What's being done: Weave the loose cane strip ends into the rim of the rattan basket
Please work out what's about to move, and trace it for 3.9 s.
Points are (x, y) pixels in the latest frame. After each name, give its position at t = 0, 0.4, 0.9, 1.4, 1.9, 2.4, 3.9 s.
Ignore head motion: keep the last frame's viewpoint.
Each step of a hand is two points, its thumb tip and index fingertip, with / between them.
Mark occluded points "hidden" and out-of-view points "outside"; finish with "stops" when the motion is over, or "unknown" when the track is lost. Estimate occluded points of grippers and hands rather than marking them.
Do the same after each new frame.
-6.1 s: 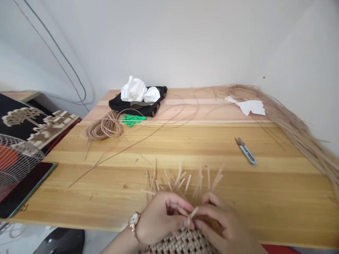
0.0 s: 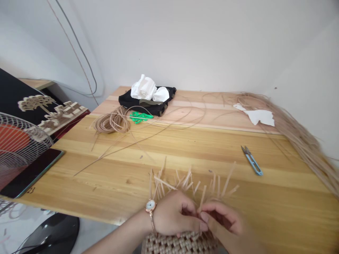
woven rattan basket with loose strip ends: (180, 240) (179, 242) (178, 243) (178, 243) (178, 243) (179, 250) (181, 253)
left hand: (211, 231)/(192, 232) (197, 222)/(187, 231) (202, 215)/(188, 232) (204, 216)/(184, 227) (201, 210)/(189, 230) unknown
right hand: (200, 213)/(197, 217) (196, 214)/(189, 214) (203, 219)/(201, 223) (198, 216)/(198, 223) (197, 215)/(197, 222) (209, 239)/(204, 243) (222, 245)/outside

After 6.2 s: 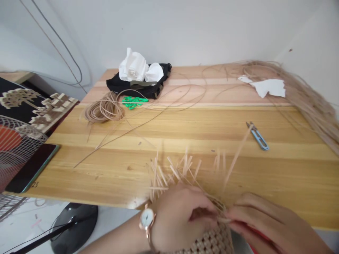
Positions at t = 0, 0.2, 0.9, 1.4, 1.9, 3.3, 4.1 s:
woven rattan basket with loose strip ends: (199, 238) (192, 231) (188, 224) (188, 223) (193, 227) (184, 223) (188, 224)
left hand: (217, 227)/(222, 226) (208, 212)/(211, 218) (209, 202)/(209, 204) (220, 206)/(213, 208) (214, 212)/(216, 211) (199, 198)/(197, 205) (206, 207)/(214, 197)
right hand: (231, 220)/(223, 222) (259, 210)/(234, 199) (214, 202)/(210, 205) (206, 186)/(204, 189) (209, 193)/(211, 203) (205, 195)/(203, 199) (208, 180)/(213, 191)

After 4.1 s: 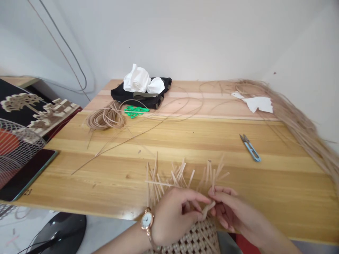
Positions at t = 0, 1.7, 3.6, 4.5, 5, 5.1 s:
woven rattan basket with loose strip ends: (186, 235) (174, 238) (177, 239) stops
left hand: (203, 218)/(211, 207) (197, 210)/(197, 207) (196, 216)/(193, 215) (195, 215)/(198, 219) (199, 216)/(200, 224) (199, 215)/(197, 223)

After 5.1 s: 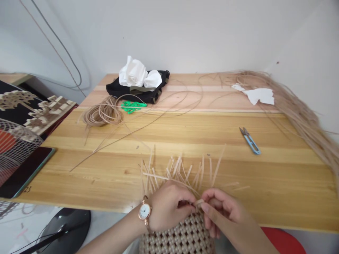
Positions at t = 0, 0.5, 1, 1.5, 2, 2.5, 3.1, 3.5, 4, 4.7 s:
left hand: (197, 208)/(195, 216) (196, 205)/(193, 216) (195, 208)/(194, 214) (196, 213)/(196, 215) (195, 211)/(194, 212) (197, 199)/(194, 209) (199, 200)/(199, 211) (197, 200)/(194, 206) (196, 204)/(194, 213) (191, 205)/(194, 213)
right hand: (199, 201)/(200, 206) (202, 198)/(195, 205) (208, 190)/(191, 195) (198, 193)/(187, 189) (198, 206)/(187, 192) (205, 207)/(187, 185) (212, 208)/(204, 197) (206, 208)/(198, 194) (198, 196)/(194, 204) (208, 233)/(193, 206)

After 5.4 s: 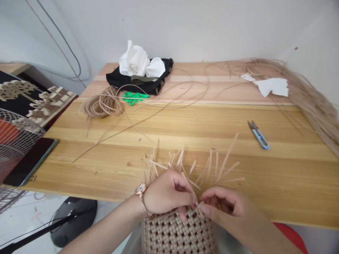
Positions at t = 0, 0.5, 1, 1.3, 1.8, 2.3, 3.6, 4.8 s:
left hand: (195, 202)/(198, 209) (191, 200)/(195, 207) (190, 198)/(193, 205) (188, 195)/(192, 205) (188, 188)/(188, 197) (187, 185)/(187, 193) (187, 204)/(193, 204) (187, 206)/(188, 205)
right hand: (198, 209)/(198, 205) (200, 206)/(190, 211) (213, 205)/(212, 218) (190, 207)/(193, 210) (193, 207)/(195, 213) (192, 213)/(195, 219) (202, 212)/(187, 211) (197, 217)/(195, 224)

